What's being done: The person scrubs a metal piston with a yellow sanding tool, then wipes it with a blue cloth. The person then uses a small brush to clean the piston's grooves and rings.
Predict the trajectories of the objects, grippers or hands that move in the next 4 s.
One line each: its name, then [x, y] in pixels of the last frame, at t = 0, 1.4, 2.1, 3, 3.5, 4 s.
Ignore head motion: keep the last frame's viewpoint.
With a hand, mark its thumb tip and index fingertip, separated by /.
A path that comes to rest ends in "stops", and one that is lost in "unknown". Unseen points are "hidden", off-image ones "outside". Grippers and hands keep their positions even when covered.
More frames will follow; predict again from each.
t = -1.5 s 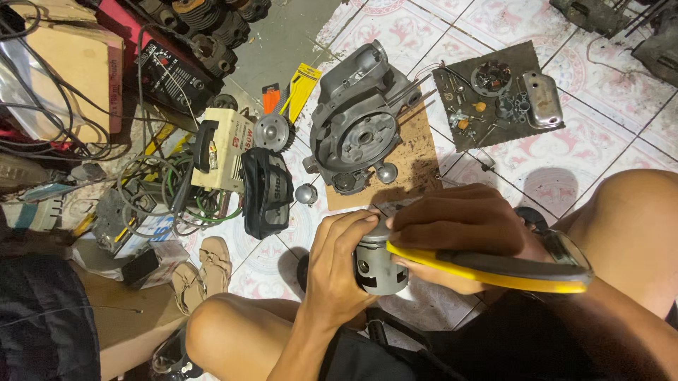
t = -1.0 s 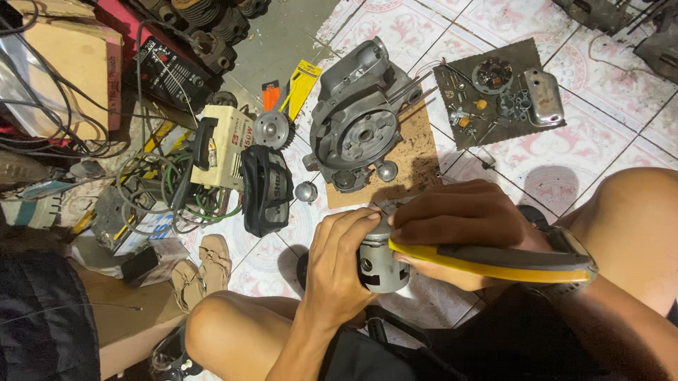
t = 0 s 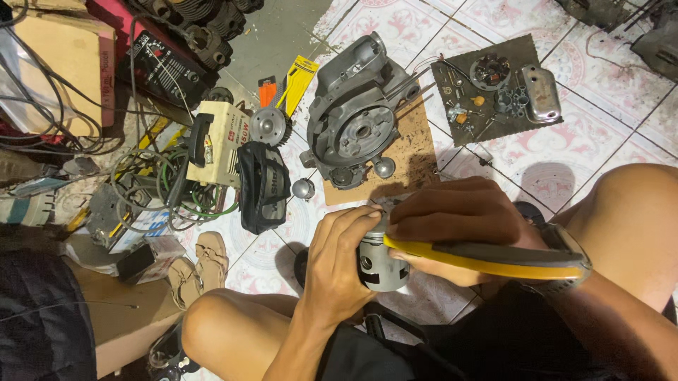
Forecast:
yellow and gray hand tool: [484, 259] [490, 252] [509, 245] [503, 271] [499, 266] [502, 264]
left hand: [394, 248]/[374, 216] [417, 275]/[366, 214] [417, 299]/[363, 216] [418, 283]/[363, 217] [414, 277]/[366, 212] [414, 275]/[363, 211]
right hand: [403, 258]/[392, 234] [450, 250]/[399, 233] [417, 263]/[410, 235] [417, 264]/[402, 239] [419, 260]/[403, 239] [412, 257]/[405, 237]

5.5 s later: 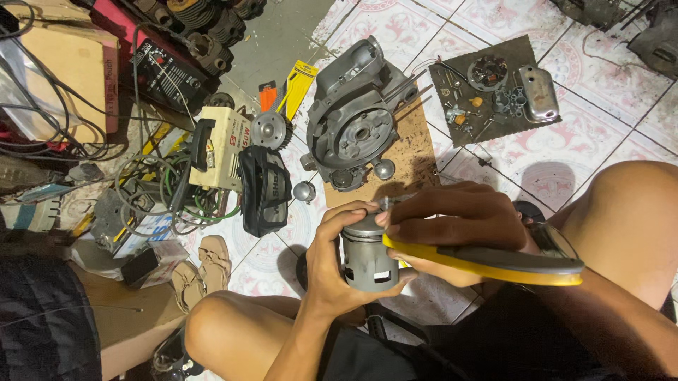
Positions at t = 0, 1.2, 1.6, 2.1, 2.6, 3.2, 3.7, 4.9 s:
left hand: [413, 277]/[359, 214] [411, 288]/[357, 218] [410, 290]/[357, 214] [410, 288]/[363, 214] [407, 284]/[362, 215] [405, 286]/[359, 215] [398, 286]/[356, 212] [388, 287]/[359, 210]
right hand: [410, 258]/[394, 237] [403, 264]/[393, 244] [401, 267]/[392, 241] [404, 262]/[393, 242] [402, 262]/[390, 238] [402, 263]/[394, 240] [404, 258]/[393, 236] [393, 253]/[391, 233]

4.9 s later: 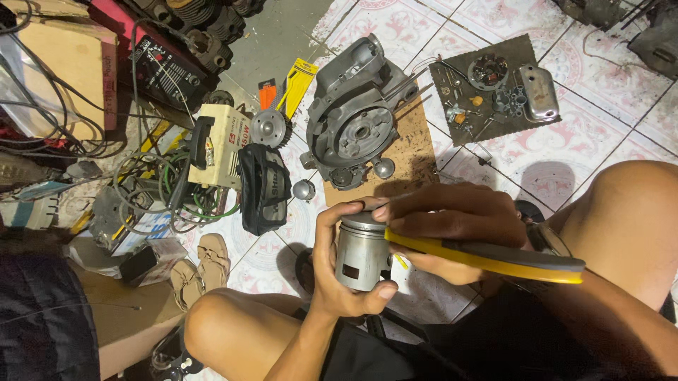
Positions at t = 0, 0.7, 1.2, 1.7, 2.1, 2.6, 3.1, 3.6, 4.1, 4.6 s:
yellow and gray hand tool: [484, 259] [488, 266] [488, 273] [490, 280] [487, 282] [489, 274] [489, 282] [486, 295] [481, 291] [491, 285]
right hand: [394, 252]/[393, 231] [406, 257]/[397, 233] [413, 260]/[395, 238] [431, 270]/[397, 243] [433, 270]/[394, 240] [406, 258]/[398, 235] [436, 274]/[397, 242] [435, 268]/[396, 243] [417, 262]/[391, 240] [449, 272]/[400, 242]

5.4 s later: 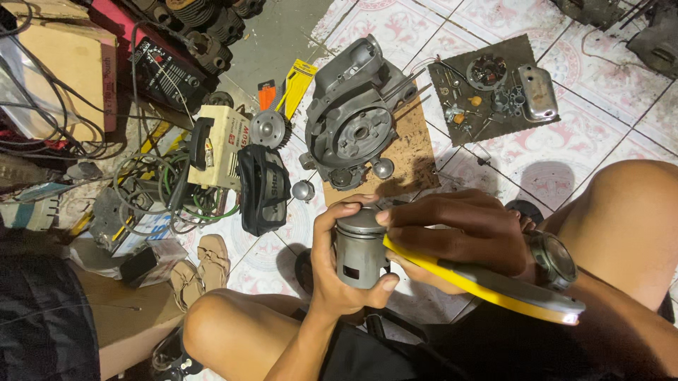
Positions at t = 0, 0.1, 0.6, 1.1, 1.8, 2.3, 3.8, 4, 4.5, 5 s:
gray metal piston: [361, 248] [362, 247] [365, 248] [366, 244] [358, 238] [360, 239] [363, 234] stops
yellow and gray hand tool: [481, 286] [483, 285] [511, 259] [514, 241] [485, 244] [477, 247] [477, 252] [477, 252] [469, 248] [459, 251]
left hand: [390, 281]/[356, 209] [394, 276]/[355, 206] [389, 287]/[357, 207] [388, 287]/[358, 203] [376, 258]/[351, 204] [377, 255]/[354, 207] [394, 246]/[347, 195] [394, 242]/[356, 197] [382, 239]/[354, 197] [383, 238]/[358, 199]
right hand: [434, 273]/[396, 240] [446, 273]/[398, 238] [395, 241]/[408, 224] [406, 243]/[411, 213] [398, 238]/[394, 218] [397, 242]/[392, 222] [399, 249]/[391, 223] [398, 245]/[391, 224] [393, 243]/[392, 219] [391, 246]/[383, 222]

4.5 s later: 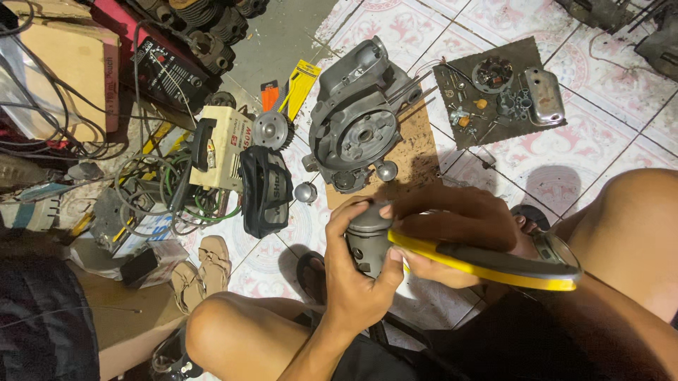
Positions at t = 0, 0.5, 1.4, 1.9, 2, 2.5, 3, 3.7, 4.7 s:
yellow and gray hand tool: [483, 264] [472, 266] [472, 269] [488, 286] [482, 286] [480, 289] [472, 291] [481, 278] [504, 239]
left hand: [391, 250]/[362, 206] [391, 249]/[365, 208] [391, 251]/[358, 211] [394, 252]/[357, 218] [391, 254]/[358, 218] [391, 253]/[355, 216] [379, 254]/[344, 211] [389, 253]/[332, 208] [392, 262]/[337, 207]
right hand: [403, 256]/[402, 231] [401, 259]/[393, 234] [399, 264]/[387, 240] [406, 278]/[394, 245] [404, 274]/[396, 249] [404, 278]/[390, 245] [394, 268]/[391, 248] [400, 271]/[392, 245] [401, 250]/[410, 227]

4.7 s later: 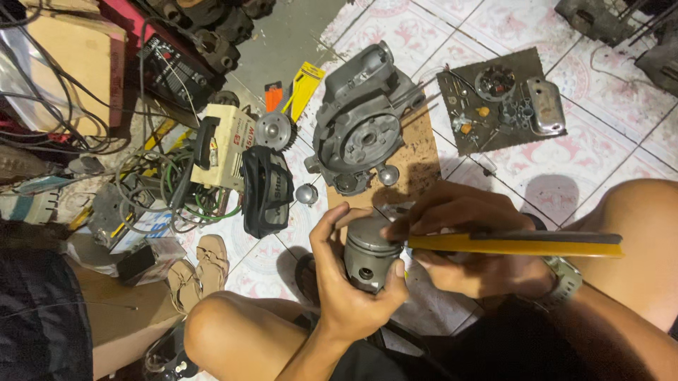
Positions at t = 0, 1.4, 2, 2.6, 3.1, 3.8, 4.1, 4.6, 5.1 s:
gray metal piston: [372, 253] [364, 237] [364, 237] [363, 239] [367, 240] stops
yellow and gray hand tool: [515, 243] [473, 266] [476, 269] [476, 268] [488, 267] [486, 270] [492, 272] [498, 265] [500, 267]
left hand: [398, 264]/[345, 207] [387, 249]/[350, 200] [385, 246]/[347, 200] [390, 247]/[348, 203] [398, 251]/[362, 203] [397, 259]/[370, 207] [401, 257]/[364, 208] [397, 255]/[356, 205] [391, 257]/[368, 206]
right hand: [410, 252]/[420, 229] [462, 281]/[397, 234] [395, 254]/[399, 237] [397, 252]/[392, 237] [414, 270]/[397, 240] [407, 265]/[397, 242] [413, 273]/[399, 245] [414, 268]/[401, 243] [411, 266]/[407, 242]

